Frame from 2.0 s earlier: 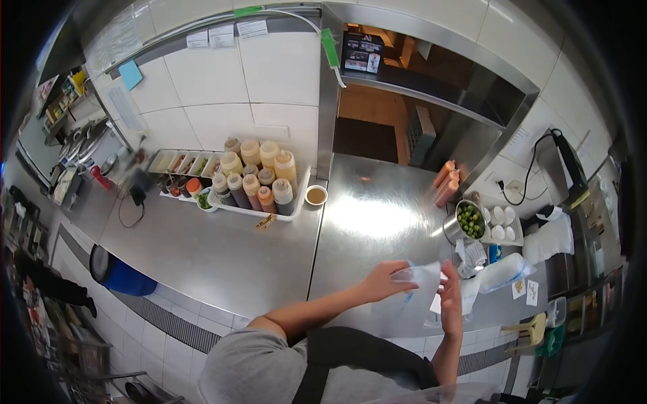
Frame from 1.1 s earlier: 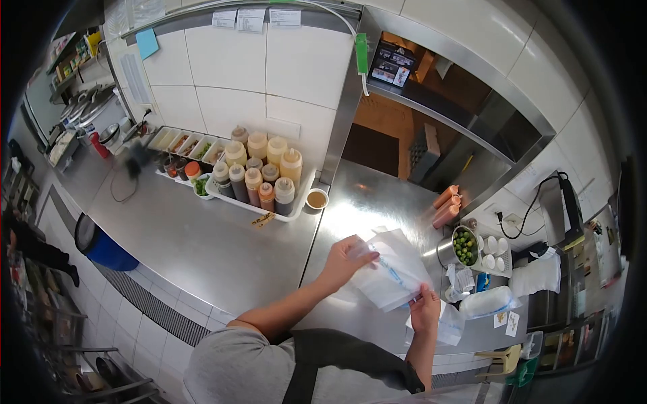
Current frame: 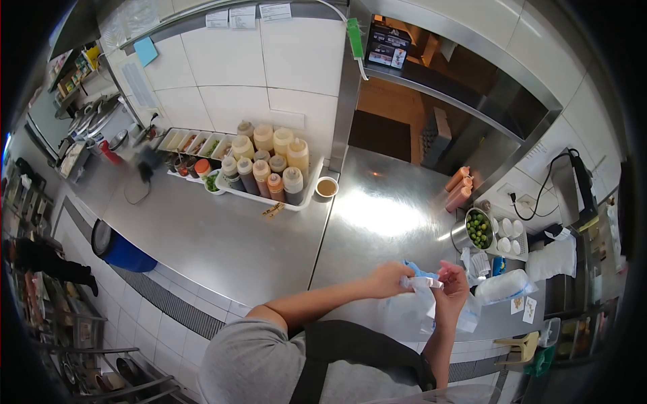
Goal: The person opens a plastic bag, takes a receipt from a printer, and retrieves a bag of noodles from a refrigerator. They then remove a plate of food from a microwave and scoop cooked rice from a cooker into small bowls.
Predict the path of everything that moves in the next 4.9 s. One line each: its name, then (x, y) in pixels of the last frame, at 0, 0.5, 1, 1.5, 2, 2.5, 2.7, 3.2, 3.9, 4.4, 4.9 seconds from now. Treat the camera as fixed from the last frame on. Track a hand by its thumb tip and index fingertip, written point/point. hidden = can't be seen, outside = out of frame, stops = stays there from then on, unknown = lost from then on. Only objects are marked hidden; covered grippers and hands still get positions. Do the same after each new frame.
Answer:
clear plastic bag: (414, 300) (408, 271) (389, 265) (423, 286) (468, 302) (450, 313) (406, 322) (416, 319) (497, 312) (409, 331) (249, 393)
printed paper receipt: hidden hidden (595, 190) (595, 190) (595, 190) (595, 189) (596, 190) (606, 199) (522, 291) (440, 307) (214, 222)
printed paper receipt: hidden hidden hidden hidden hidden hidden hidden hidden (525, 263) (387, 284) (205, 366)
left hand: (411, 291)/(414, 276) (386, 240)/(388, 237) (355, 229)/(354, 231) (407, 257)/(413, 251) (462, 277)/(465, 277) (452, 281)/(447, 283) (426, 292)/(419, 292) (418, 282)/(416, 279) (524, 281)/(519, 266) (388, 295)/(393, 293) (207, 371)/(203, 366)
right hand: (426, 283)/(438, 267) (423, 292)/(424, 288) (421, 296)/(417, 294) (559, 250)/(565, 239) (601, 185)/(603, 186) (598, 190)/(602, 185) (599, 189)/(603, 184) (606, 196)/(610, 189) (529, 287)/(535, 268) (455, 301)/(458, 281) (225, 234)/(215, 226)

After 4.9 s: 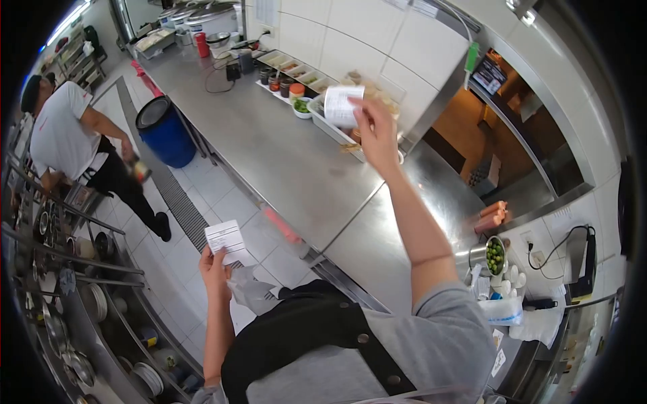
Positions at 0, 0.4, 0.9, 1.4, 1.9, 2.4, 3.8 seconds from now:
clear plastic bag: (253, 290) (177, 255) (144, 248) (128, 244) (74, 142) (60, 140) hidden
printed paper receipt: (344, 105) (328, 2) outside hidden hidden hidden hidden
printed paper receipt: (225, 241) (147, 216) (130, 230) (121, 237) (66, 130) (54, 135) (35, 103)
left hand: (224, 247)/(222, 241) (147, 222)/(146, 219) (155, 272)/(150, 273) (114, 235)/(115, 239) (64, 134)/(66, 134) (53, 138)/(55, 138) (66, 189)/(68, 191)
right hand: (358, 111)/(354, 102) (335, 4)/(330, 3) outside (205, 39)/(211, 34) (101, 127)/(98, 122) (66, 131)/(64, 131) (37, 105)/(37, 105)

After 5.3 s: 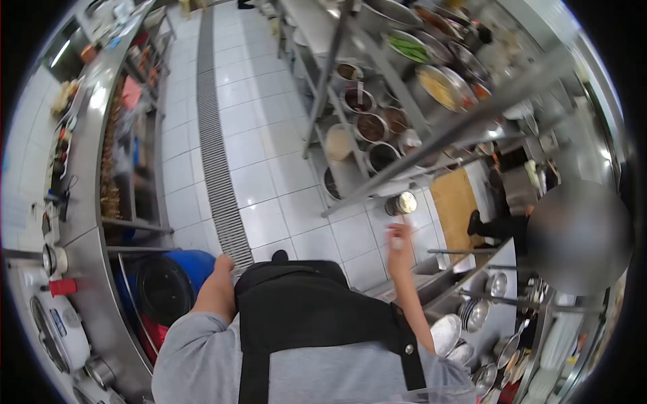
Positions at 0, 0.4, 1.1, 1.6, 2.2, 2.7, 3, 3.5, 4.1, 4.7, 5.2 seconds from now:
clear plastic bag: hidden (198, 191) (213, 26) (205, 229) (198, 123) (200, 133) (132, 96) (50, 99) (35, 177) hidden hidden
white round plate: hidden hidden (332, 93) (332, 94) (322, 80) (238, 91) (162, 118) (83, 198) (87, 279) (86, 312) (86, 312)
left hand: (232, 263)/(231, 262) (200, 163)/(196, 148) (215, 29)/(210, 24) (205, 209)/(197, 223) (202, 108)/(198, 112) (196, 115)/(193, 118) (134, 84)/(128, 84) (43, 98)/(45, 94) (36, 170)/(34, 186) unknown
right hand: (385, 245)/(391, 234) (291, 192)/(293, 189) (327, 100)/(331, 102) (329, 102)/(333, 104) (325, 89)/(327, 90) (259, 91)/(257, 96) (185, 105)/(181, 112) (84, 173)/(88, 181) (78, 257)/(82, 261) (90, 261)/(89, 260) (89, 260)/(88, 260)

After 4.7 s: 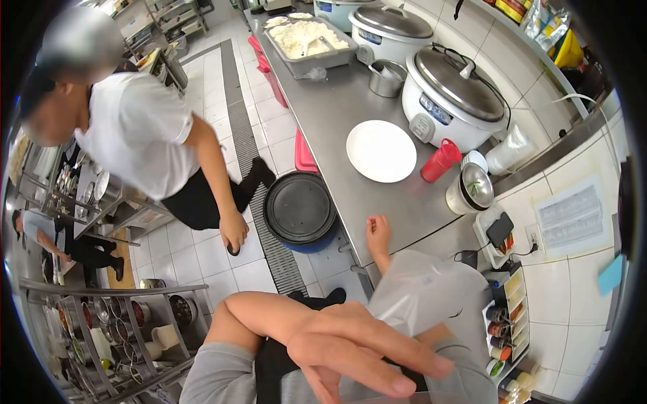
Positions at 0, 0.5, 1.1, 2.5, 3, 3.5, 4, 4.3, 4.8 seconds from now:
clear plastic bag: (423, 293) (429, 241) (220, 146) (243, 39) (293, 10) (294, 11) (271, 8) (276, 13) (280, 14)
small metal cup: hidden hidden (307, 34) (379, 43) outside outside outside outside outside
steel rice cooker lid with white handle: (393, 20) (393, 20) (393, 20) (393, 20) (393, 20) (393, 20) (378, 4) outside outside
left hand: outside/(397, 376) (344, 382)/(408, 310) (226, 134)/(232, 125) (264, 38)/(270, 37) (304, 7)/(314, 6) (294, 5)/(304, 5) outside/(279, 4) (276, 3)/(281, 8) (277, 3)/(285, 10)
right hand: (369, 221)/(370, 222) (366, 223)/(367, 222) (371, 215)/(374, 211) (400, 64)/(401, 68) (320, 4)/(323, 3) outside outside outside outside

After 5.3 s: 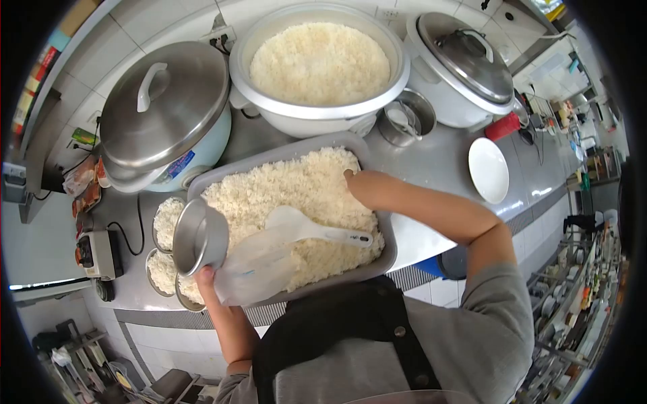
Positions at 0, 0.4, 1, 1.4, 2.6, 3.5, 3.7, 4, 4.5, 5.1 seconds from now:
clear plastic bag: (255, 268) (310, 237) (342, 246) (344, 217) (331, 192) (335, 187) (341, 197) (329, 191) (312, 170) (327, 145)
small metal cup: (199, 236) (265, 201) (292, 232) (313, 151) (298, 136) (301, 137) (311, 148) (289, 139) (285, 98) (301, 79)
white plastic rice paddle: hidden (385, 102) (339, 25) (358, 37) (353, 26) (344, 66) (343, 70) (342, 81) (330, 27) (332, 27)
left hand: (207, 266)/(204, 243) (294, 223)/(252, 200) (323, 244)/(278, 231) (340, 161)/(296, 145) (326, 141)/(278, 130) (330, 140)/(287, 131) (339, 155)/(294, 140) (326, 149)/(275, 134) (317, 109)/(263, 89) (334, 92)/(276, 70)
right hand: (358, 194)/(356, 179) (441, 91)/(415, 80) (339, 21)/(344, 22) (357, 40)/(357, 32) (358, 24)/(361, 22) (352, 70)/(348, 62) (349, 77)/(343, 70) (352, 80)/(345, 80) (344, 32)/(338, 27) (380, 44)/(355, 24)

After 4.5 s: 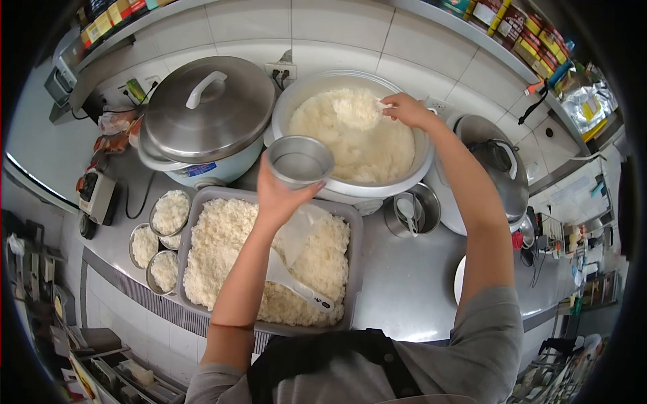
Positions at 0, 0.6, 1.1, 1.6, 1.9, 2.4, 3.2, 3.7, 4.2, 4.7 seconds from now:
clear plastic bag: (297, 230) (319, 215) (294, 242) (312, 276) (312, 275) (305, 262) (340, 209) (323, 227) (301, 238) (317, 230)
small metal cup: (300, 162) (321, 150) (290, 188) (315, 233) (305, 228) (301, 211) (333, 148) (319, 170) (304, 179) (303, 183)
white plastic rice paddle: (374, 105) (363, 113) (329, 173) (374, 126) (340, 149) (361, 156) (353, 146) (340, 159) (324, 180) (344, 167)
left hand: (322, 182)/(287, 146) (344, 171)/(304, 133) (318, 204)/(293, 166) (331, 257)/(301, 211) (326, 255)/(294, 211) (324, 237)/(288, 190) (358, 163)/(312, 133) (347, 187)/(313, 141) (325, 205)/(291, 152) (331, 205)/(276, 159)
right hand: (384, 114)/(381, 107) (398, 142)/(382, 117) (370, 182)/(339, 169) (382, 126)/(377, 125) (352, 151)/(348, 146) (364, 162)/(363, 154) (372, 188)/(369, 156) (376, 189)/(359, 161) (363, 203)/(344, 173) (358, 210)/(355, 183)

